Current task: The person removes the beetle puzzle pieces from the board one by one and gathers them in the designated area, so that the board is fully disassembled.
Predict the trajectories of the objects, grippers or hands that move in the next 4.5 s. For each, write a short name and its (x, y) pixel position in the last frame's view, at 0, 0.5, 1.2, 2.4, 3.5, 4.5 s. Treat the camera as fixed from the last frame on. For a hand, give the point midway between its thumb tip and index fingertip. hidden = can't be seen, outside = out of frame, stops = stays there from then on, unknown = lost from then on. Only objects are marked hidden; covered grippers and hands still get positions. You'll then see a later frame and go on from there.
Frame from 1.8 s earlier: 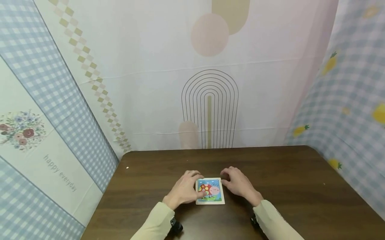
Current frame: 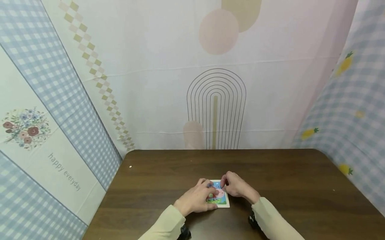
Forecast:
blue sky corner puzzle piece: (219, 185) (219, 185) (219, 185) (220, 180) (249, 180) (266, 180)
right hand: (224, 187) (223, 186) (223, 185) (223, 181) (251, 182) (268, 180)

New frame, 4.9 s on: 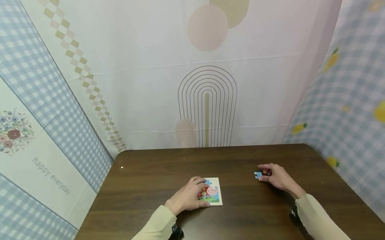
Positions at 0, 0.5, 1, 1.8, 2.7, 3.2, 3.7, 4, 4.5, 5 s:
pink beetle-face puzzle piece: (214, 191) (214, 191) (214, 191) (213, 190) (240, 186) (260, 187) stops
right hand: (258, 173) (224, 186) (217, 191) (216, 189) (244, 189) (263, 187) (265, 187) (266, 187) (256, 185) (225, 195)

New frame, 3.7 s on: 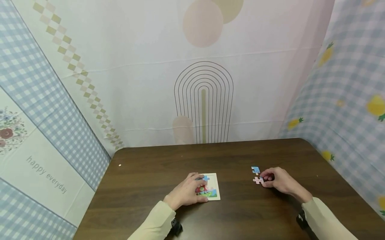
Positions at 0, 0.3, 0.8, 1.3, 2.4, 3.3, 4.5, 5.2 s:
blue and green corner puzzle piece: (213, 193) (213, 193) (213, 193) (213, 193) (212, 193) (211, 192) (219, 190) (260, 192)
right hand: (262, 182) (263, 181) (253, 180) (223, 190) (216, 195) (215, 194) (223, 192) (263, 193)

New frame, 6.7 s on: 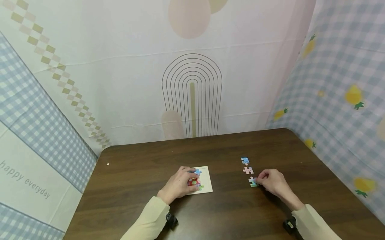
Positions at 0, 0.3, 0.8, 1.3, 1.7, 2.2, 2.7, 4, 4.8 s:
blue edge puzzle piece with red tab: (198, 171) (198, 171) (198, 171) (198, 171) (198, 171) (195, 172) (195, 171) (226, 163) (233, 161)
right hand: (258, 180) (253, 177) (215, 173) (202, 172) (202, 171) (202, 171) (200, 171) (232, 164) (238, 160)

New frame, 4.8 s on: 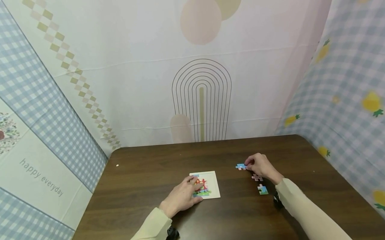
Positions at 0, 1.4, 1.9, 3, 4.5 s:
red yellow-spotted puzzle piece: (203, 183) (203, 183) (203, 183) (206, 182) (246, 177)
right hand: (247, 166) (212, 180) (208, 185) (210, 183) (248, 179)

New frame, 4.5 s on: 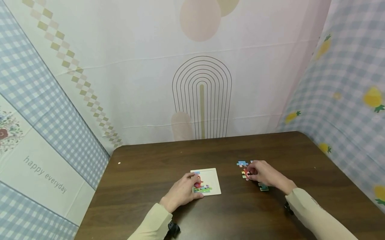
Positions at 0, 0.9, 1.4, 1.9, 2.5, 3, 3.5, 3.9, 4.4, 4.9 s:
green grass edge puzzle piece: (206, 189) (206, 189) (206, 189) (204, 190) (206, 190) (206, 189) (209, 188) (223, 187) (240, 188) (249, 187)
right hand: (248, 176) (230, 177) (210, 188) (209, 190) (210, 189) (209, 189) (213, 189) (226, 188) (243, 189) (251, 188)

